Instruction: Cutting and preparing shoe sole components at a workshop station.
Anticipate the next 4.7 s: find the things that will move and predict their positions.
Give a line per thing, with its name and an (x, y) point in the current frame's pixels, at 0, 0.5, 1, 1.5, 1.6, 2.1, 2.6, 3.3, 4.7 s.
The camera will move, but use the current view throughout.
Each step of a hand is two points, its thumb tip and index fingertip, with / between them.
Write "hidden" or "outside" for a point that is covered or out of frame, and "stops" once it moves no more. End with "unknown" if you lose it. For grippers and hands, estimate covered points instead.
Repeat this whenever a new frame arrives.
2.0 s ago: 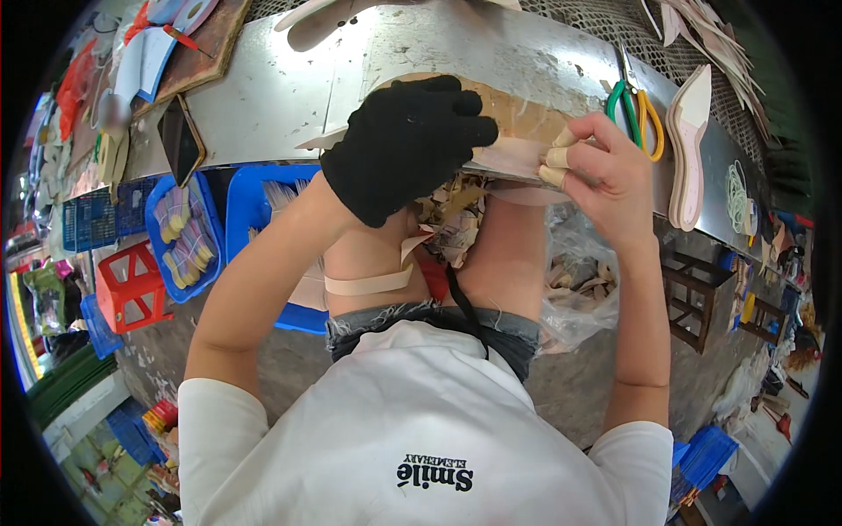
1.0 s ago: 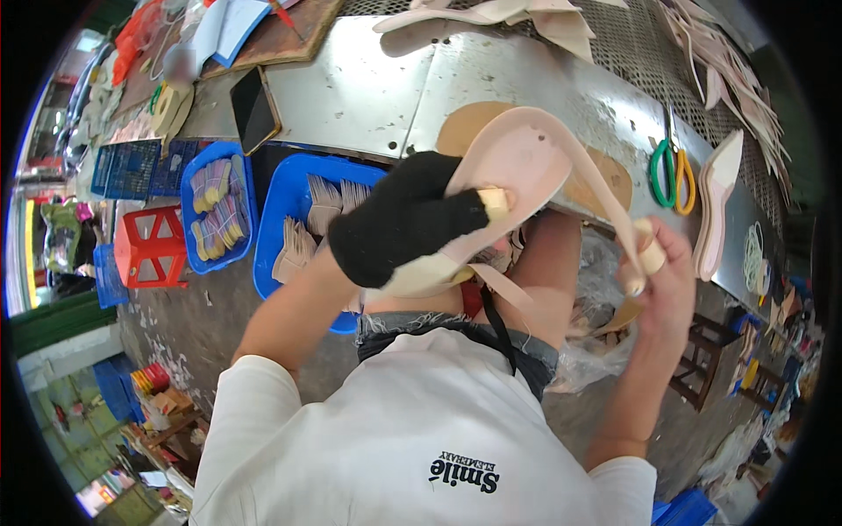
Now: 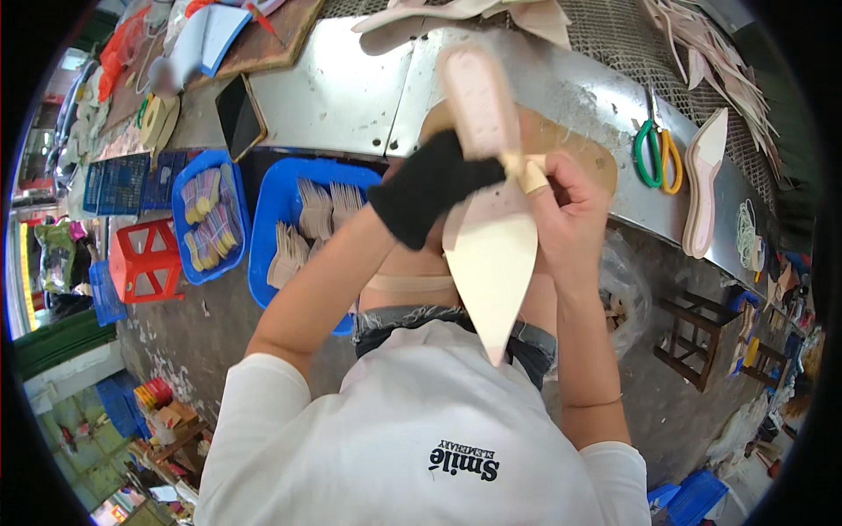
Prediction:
pink insole with cream pointed toe: (493, 200) (468, 193) (475, 222) (469, 175) (453, 171) (456, 169) (495, 188) (523, 186) (516, 173)
long pink edging strip: (529, 166) (527, 192) (521, 219) (495, 132) (482, 127) (480, 120) (505, 139) hidden hidden
green and yellow scissors: (655, 143) (655, 143) (651, 134) (656, 140) (637, 142) (533, 280) (659, 138) stops
left hand: (506, 163)/(513, 135) (478, 144)/(494, 150) (454, 158)/(497, 181) (435, 117)/(477, 118) (415, 119)/(451, 118) (417, 118)/(451, 116) (487, 143)/(501, 142) (513, 196)/(506, 186) (500, 165)/(504, 141)
right hand: (523, 174)/(521, 175) (541, 208)/(534, 191) (653, 147)/(666, 139) (661, 159)/(672, 158) (636, 172)/(636, 156) (494, 269)/(517, 240) (588, 166)/(598, 163) (542, 186)/(545, 195) (549, 126)/(543, 132)

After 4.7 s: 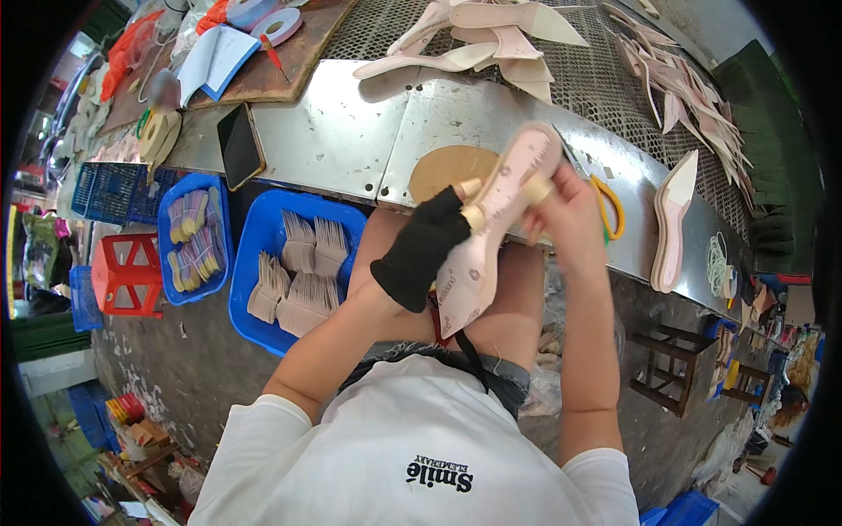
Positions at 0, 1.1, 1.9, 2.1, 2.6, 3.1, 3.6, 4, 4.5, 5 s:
pink insole with cream pointed toe: (493, 224) (498, 220) (674, 211) stops
long pink edging strip: hidden hidden (465, 242) (455, 230) (480, 191) (563, 300) (551, 231) (545, 227) (543, 241) (543, 233)
pink insole with cream pointed toe: (516, 17) (516, 17) (516, 17) (516, 17) (516, 17) (516, 17) (526, 10) (534, 28) (501, 72) (486, 46)
pink insole with cream pointed toe: hidden hidden hidden hidden hidden hidden hidden (564, 60) (544, 101) (542, 64)
left hand: (479, 217)/(484, 194) (486, 268)/(489, 242) (453, 236)/(478, 205) (466, 210)/(478, 196) (471, 200)/(487, 223) (457, 123)/(459, 111) (494, 13)/(492, 2) (499, 12)/(504, 15) (446, 78)/(457, 76) (403, 70)/(431, 84)
right hand: (525, 182)/(519, 186) (522, 158)/(559, 114) (669, 228)/(682, 223) (591, 211)/(606, 189) (518, 201)/(506, 178) (739, 237)/(732, 215) (608, 196)/(599, 181) (594, 193)/(587, 188) (558, 137)/(589, 104) (555, 135)/(598, 101)

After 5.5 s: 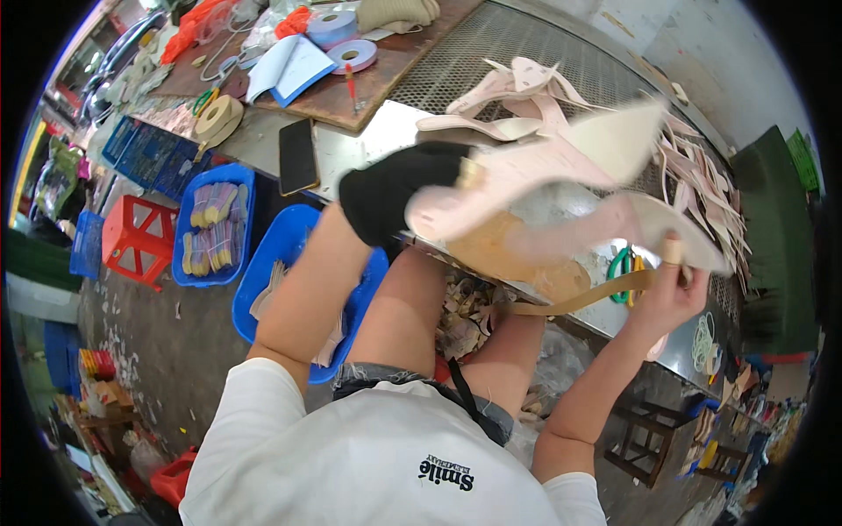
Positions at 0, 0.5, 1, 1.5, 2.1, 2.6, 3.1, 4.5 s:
long pink edging strip: (585, 297) (550, 294) (529, 302) (531, 311) (518, 283) (509, 277) (519, 281) (543, 309)
pink insole with cream pointed toe: (539, 164) (458, 142) stops
pink insole with cream pointed toe: (616, 224) (535, 239) (484, 213) (506, 231) (496, 229) (496, 229) (509, 237) (538, 275)
left hand: (453, 198)/(467, 169) (502, 224)/(502, 178) (470, 187)/(467, 190) (489, 185)/(476, 136) (487, 214)/(492, 196) (487, 214)/(487, 198) (496, 214)/(509, 196) (530, 273)/(540, 254)
right hand: (671, 240)/(680, 236) (576, 224)/(578, 211) (556, 258)/(553, 240) (547, 279)/(549, 269) (518, 219)/(520, 209) (518, 223)/(522, 209) (518, 222)/(518, 213) (559, 289)/(564, 282)

